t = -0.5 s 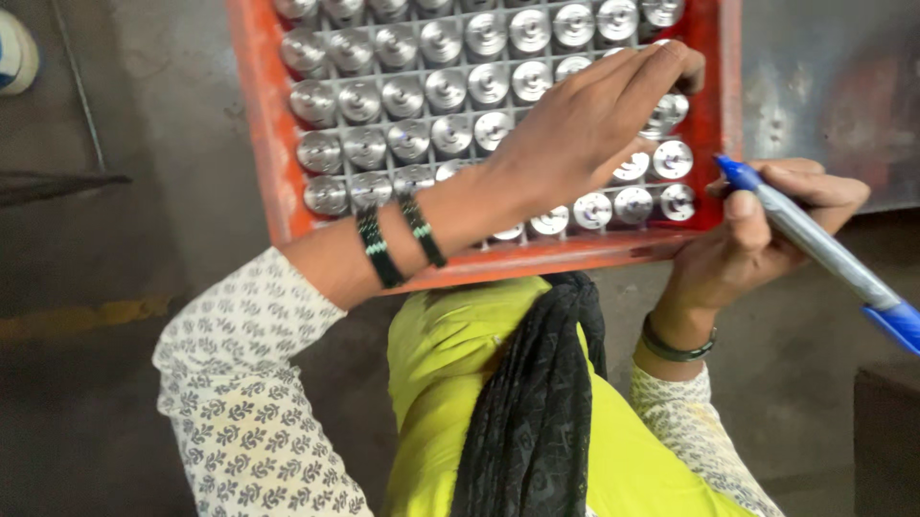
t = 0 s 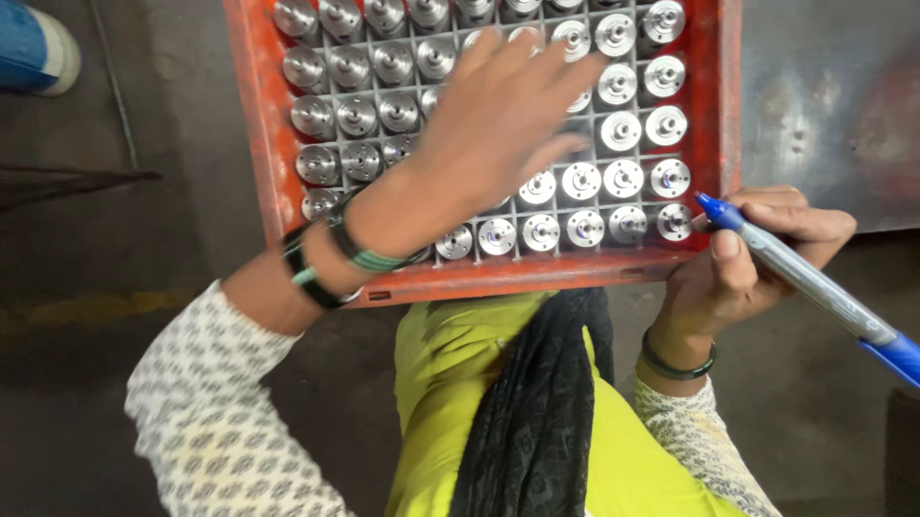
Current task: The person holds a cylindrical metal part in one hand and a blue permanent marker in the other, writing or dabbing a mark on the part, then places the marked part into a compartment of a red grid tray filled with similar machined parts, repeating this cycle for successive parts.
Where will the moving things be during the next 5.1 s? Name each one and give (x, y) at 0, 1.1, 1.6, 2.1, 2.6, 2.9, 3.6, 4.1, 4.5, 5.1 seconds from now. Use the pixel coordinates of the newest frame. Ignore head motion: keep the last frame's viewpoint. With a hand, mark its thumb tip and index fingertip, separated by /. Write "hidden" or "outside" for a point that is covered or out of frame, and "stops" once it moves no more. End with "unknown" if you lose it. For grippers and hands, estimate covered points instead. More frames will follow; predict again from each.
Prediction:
blue permanent marker: (814, 287) (760, 265) (718, 270) (619, 322) (627, 326) (619, 339) (762, 271) (759, 275) (759, 276) (699, 268)
cylindrical metal part: hidden (469, 212) (459, 217) (457, 229) (469, 223) (474, 225) (596, 142) (569, 135) stops
cylindrical metal part: (445, 146) (445, 146) (445, 146) (445, 146) (445, 146) (445, 146) (445, 146) (442, 161) (439, 173) (435, 192)
left hand: (583, 144)/(603, 58) (447, 166)/(472, 141) (422, 168)/(469, 166) (442, 183)/(457, 164) (436, 164)/(466, 163) (440, 172)/(470, 171) (610, 170)/(600, 110) (496, 154)/(489, 74) (443, 137)/(461, 64) (386, 167)/(442, 138)
right hand: (725, 223)/(764, 217) (685, 197)/(724, 198) (623, 214)/(667, 205) (521, 268)/(538, 247) (517, 258)/(535, 246) (512, 271)/(524, 261) (683, 214)/(726, 214) (681, 229)/(724, 217) (674, 227)/(719, 214) (608, 230)/(658, 216)

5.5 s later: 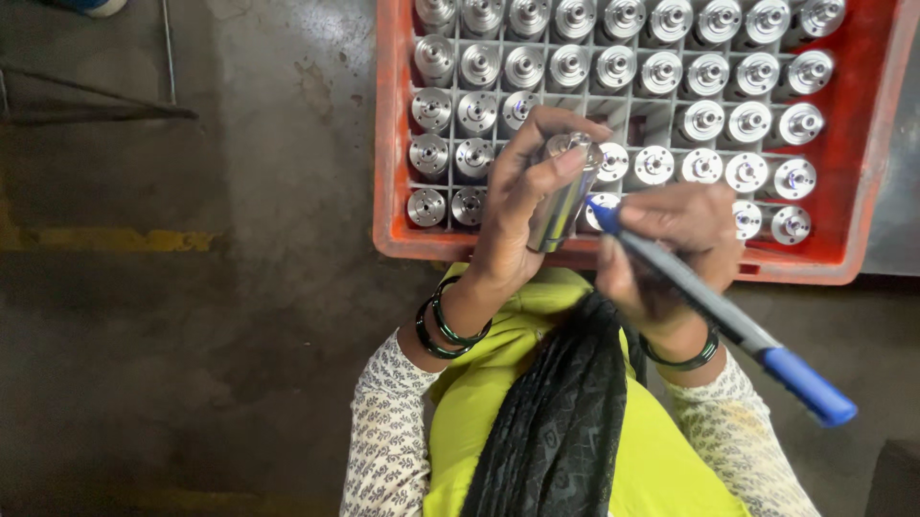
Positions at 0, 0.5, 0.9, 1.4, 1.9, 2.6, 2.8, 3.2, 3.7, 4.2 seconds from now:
blue permanent marker: (719, 312) (688, 343) (691, 343) (877, 317) (837, 304) (828, 289) (816, 269) (720, 303) (708, 334) (703, 325)
cylindrical metal part: (562, 194) (566, 200) (561, 197) (678, 113) (664, 119) stops
cylindrical metal part: (520, 111) (520, 111) (520, 111) (520, 111) (517, 92) (508, 38) (524, 136) (564, 164) (563, 194) (564, 202)
left hand: (560, 162)/(582, 145) (557, 144)/(584, 138) (539, 126)/(579, 144) (683, 150)/(713, 71) (548, 136)/(565, 56) (514, 71)/outside (502, 107)/(529, 101) (537, 121)/(568, 124) (542, 135)/(583, 128) (543, 138)/(563, 145)
right hand: (609, 238)/(638, 224) (594, 262)/(618, 246) (597, 270)/(623, 255) (791, 237)/(837, 239) (767, 222)/(825, 225) (762, 208)/(814, 214) (770, 191)/(813, 193) (626, 244)/(659, 222) (604, 246)/(634, 231) (603, 243)/(632, 229)

